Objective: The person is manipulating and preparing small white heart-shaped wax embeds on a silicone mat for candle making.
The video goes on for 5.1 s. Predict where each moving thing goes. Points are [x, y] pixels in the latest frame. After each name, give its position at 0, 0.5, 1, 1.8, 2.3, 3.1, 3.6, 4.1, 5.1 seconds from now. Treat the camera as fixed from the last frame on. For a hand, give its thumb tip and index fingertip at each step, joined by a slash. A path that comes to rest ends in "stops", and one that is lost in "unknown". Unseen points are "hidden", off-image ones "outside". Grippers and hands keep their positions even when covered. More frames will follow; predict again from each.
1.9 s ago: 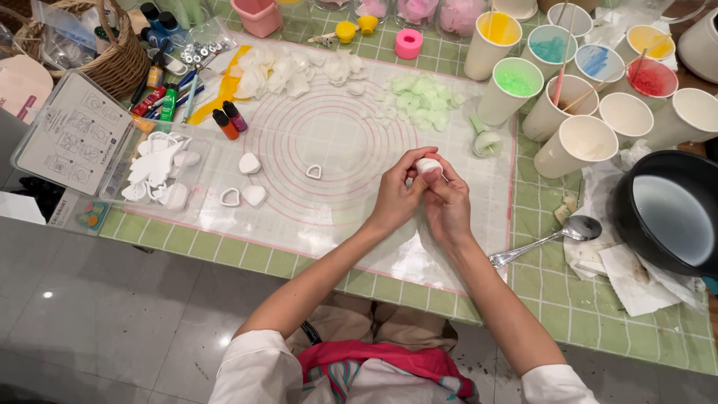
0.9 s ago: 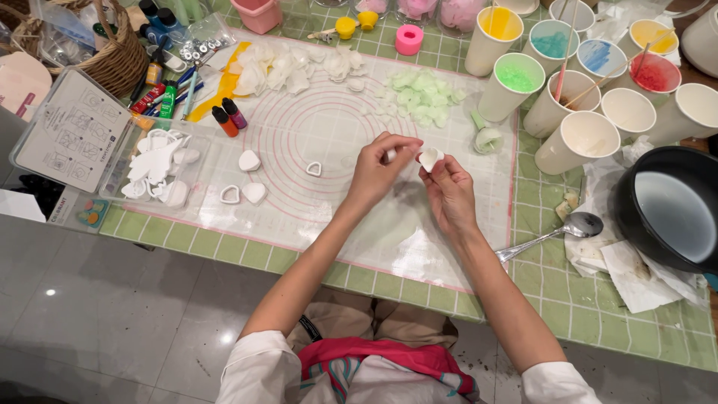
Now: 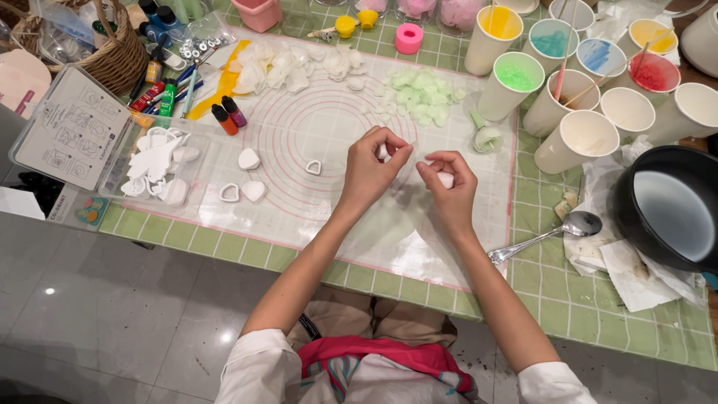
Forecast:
white heart-shaped outline cutter: [313, 167] [313, 167] [313, 167] [313, 167] [313, 167] [313, 167] [313, 168] [314, 168] [349, 163]
white petal mold half: [384, 151] [384, 156] [385, 154] [391, 154] [328, 113] [311, 126] [320, 146] [312, 151] [312, 151]
white petal mold half: [445, 180] [443, 179] [445, 179] [446, 181] [445, 182] [445, 183] [444, 183] [443, 183] [423, 185]
thin translucent wax petal: [424, 163] [415, 157] [420, 155] [422, 157] [359, 113] hidden hidden hidden hidden
left hand: [409, 149]/[401, 153] [411, 155]/[405, 158] [413, 154]/[407, 156] [417, 155]/[411, 156] [352, 115]/[348, 112] [320, 129]/[327, 123] [323, 154]/[318, 141] [321, 177]/[313, 160] [352, 171]/[346, 141]
right hand: [420, 167]/[427, 160] [421, 165]/[423, 159] [423, 162]/[425, 154] [425, 164]/[427, 158] [424, 163]/[423, 158] [424, 165]/[421, 161] [421, 164]/[418, 162] [420, 166]/[416, 163] [403, 173]/[399, 165]

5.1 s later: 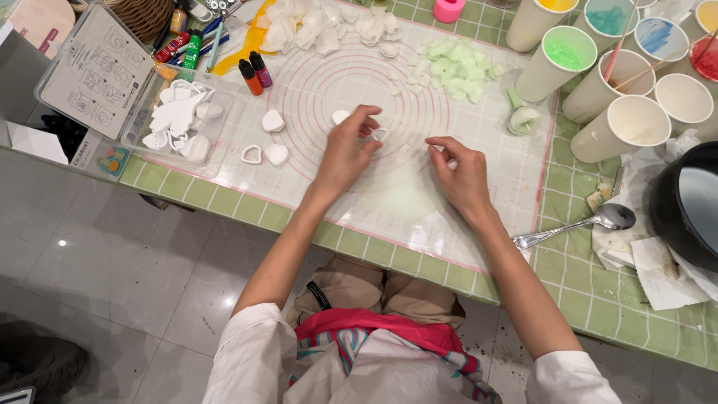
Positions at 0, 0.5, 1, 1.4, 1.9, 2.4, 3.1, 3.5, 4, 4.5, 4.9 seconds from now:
white heart-shaped outline cutter: [379, 134] [395, 135] [398, 138] [400, 136] [401, 138] [398, 133] [394, 139] [391, 138] stops
white petal mold half: [452, 164] hidden hidden hidden hidden hidden [485, 155] [465, 157] [442, 161] [437, 165] [434, 166]
left hand: [379, 143]/[376, 110] [392, 144]/[399, 112] [391, 135]/[394, 122] [395, 138]/[393, 134] [394, 139]/[390, 141] [397, 143]/[391, 136] [392, 149]/[390, 139] [390, 146]/[390, 131] [385, 153]/[389, 141] [387, 145]/[387, 141] [383, 147]/[387, 137]
right hand: [432, 150]/[429, 141] [417, 148]/[406, 134] [415, 148]/[404, 141] [413, 146]/[407, 148] [410, 146]/[407, 153] [419, 146]/[406, 136] [486, 138]/[470, 127] [446, 150]/[437, 141] [421, 156]/[416, 146] [415, 161]/[413, 151] [403, 172]/[411, 144]

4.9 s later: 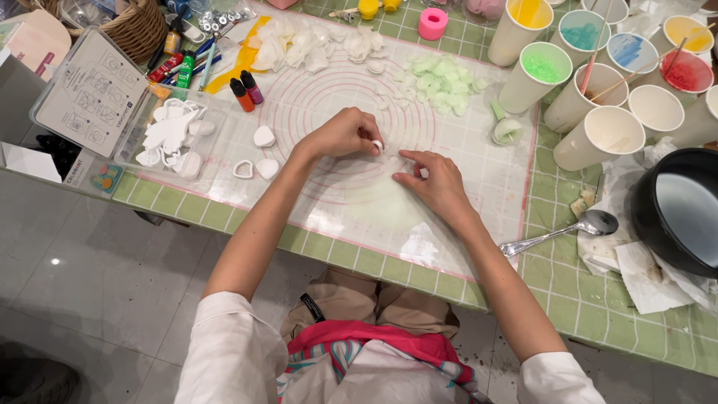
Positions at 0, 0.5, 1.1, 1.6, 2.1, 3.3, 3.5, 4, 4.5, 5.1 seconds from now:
white heart-shaped outline cutter: [378, 146] [406, 139] [411, 147] [407, 143] hidden [352, 118] stops
white petal mold half: [424, 173] [436, 165] [443, 170] [445, 167] [440, 168] [420, 160] [420, 159] [425, 152] [434, 164] [495, 148]
thin translucent wax petal: hidden hidden hidden [414, 150] [428, 144] [428, 149] [428, 148] [428, 145] hidden hidden
left hand: [374, 155]/[378, 147] [405, 135]/[410, 133] [411, 146]/[412, 143] [404, 145]/[407, 142] [352, 105]/[352, 99] [422, 149]/[415, 148] [423, 150]/[416, 147] [423, 142]/[415, 141] [423, 140]/[415, 139] [435, 133]/[426, 134]
right hand: [394, 179]/[401, 152] [405, 158]/[415, 126] [414, 157]/[418, 137] [420, 154]/[416, 154] [434, 143]/[425, 148] [435, 144]/[414, 149] [436, 144]/[414, 151] [441, 143]/[427, 131] [431, 148]/[426, 153] [517, 136]/[498, 124]

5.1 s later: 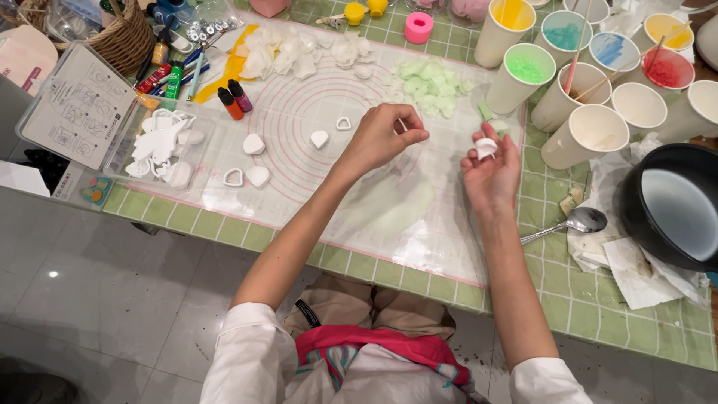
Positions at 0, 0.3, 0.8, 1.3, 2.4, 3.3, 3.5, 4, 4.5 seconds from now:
white petal mold half: [319, 139] [319, 139] [319, 139] hidden [415, 152] [428, 153] [429, 154] [415, 146] [415, 145]
white petal mold half: [486, 148] [430, 153] [426, 152] [414, 154] [421, 156] [431, 157] [433, 158] [419, 150] [422, 151]
left hand: [425, 136]/[416, 137] [427, 147]/[423, 144] [418, 152]/[417, 151] [358, 131]/[361, 118] [415, 168]/[424, 143] [433, 154]/[437, 140] [428, 154]/[436, 143] [415, 142]/[423, 131] [417, 141]/[419, 135]
right hand: [506, 136]/[487, 125] [449, 147]/[427, 140] [439, 147]/[423, 150] [430, 150]/[409, 143] [437, 146]/[419, 149] [431, 155]/[424, 141] [430, 157]/[422, 144] [424, 157]/[414, 137] [429, 150]/[423, 129]

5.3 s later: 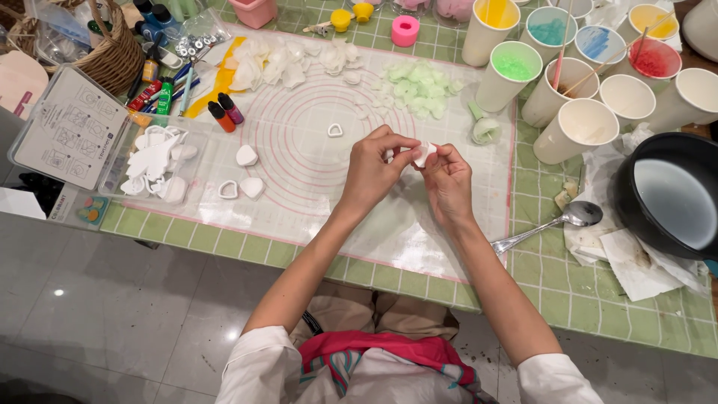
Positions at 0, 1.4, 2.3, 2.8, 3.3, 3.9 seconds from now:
white heart-shaped outline cutter: [334, 130] [334, 130] [334, 130] [334, 130] [338, 123] [327, 166]
white petal mold half: [389, 154] [378, 145] [329, 116] [311, 104] [309, 112] [305, 123]
white petal mold half: [426, 155] [440, 170] [463, 157] [460, 156] [457, 155] [419, 172]
thin translucent wax petal: [420, 151] [413, 144] [366, 97] hidden hidden hidden
left hand: [415, 154]/[417, 143] [406, 144]/[400, 145] [361, 96]/[356, 95] [317, 110]/[317, 105] [339, 130]/[339, 114] [331, 172]/[331, 142]
right hand: [431, 152]/[433, 150] [415, 152]/[420, 144] [442, 135]/[438, 143] [441, 140]/[441, 158] [435, 138]/[432, 150] [397, 164]/[395, 156]

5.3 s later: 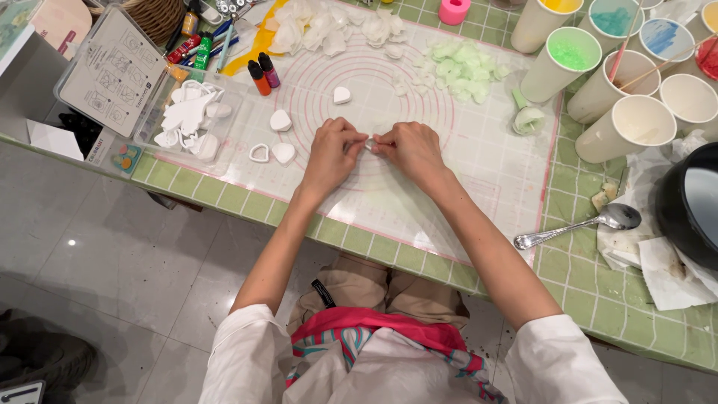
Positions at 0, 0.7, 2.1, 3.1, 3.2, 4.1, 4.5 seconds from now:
white heart-shaped outline cutter: [369, 144] [370, 145] [372, 146] [371, 147] [372, 146] [444, 143] [453, 156]
white petal mold half: hidden hidden hidden [434, 163] [435, 163] [475, 167] [493, 173]
left hand: [360, 145]/[365, 137] [359, 150]/[366, 144] [374, 153]/[371, 142] [368, 157]/[369, 148] [369, 156]/[369, 148] [439, 142]/[445, 139] [448, 155]/[452, 150]
right hand: [373, 148]/[376, 144] [376, 152]/[380, 152] [430, 144]/[420, 139] [409, 161]/[402, 153] [409, 161]/[401, 153] [442, 155]/[444, 128] [462, 160]/[463, 139]

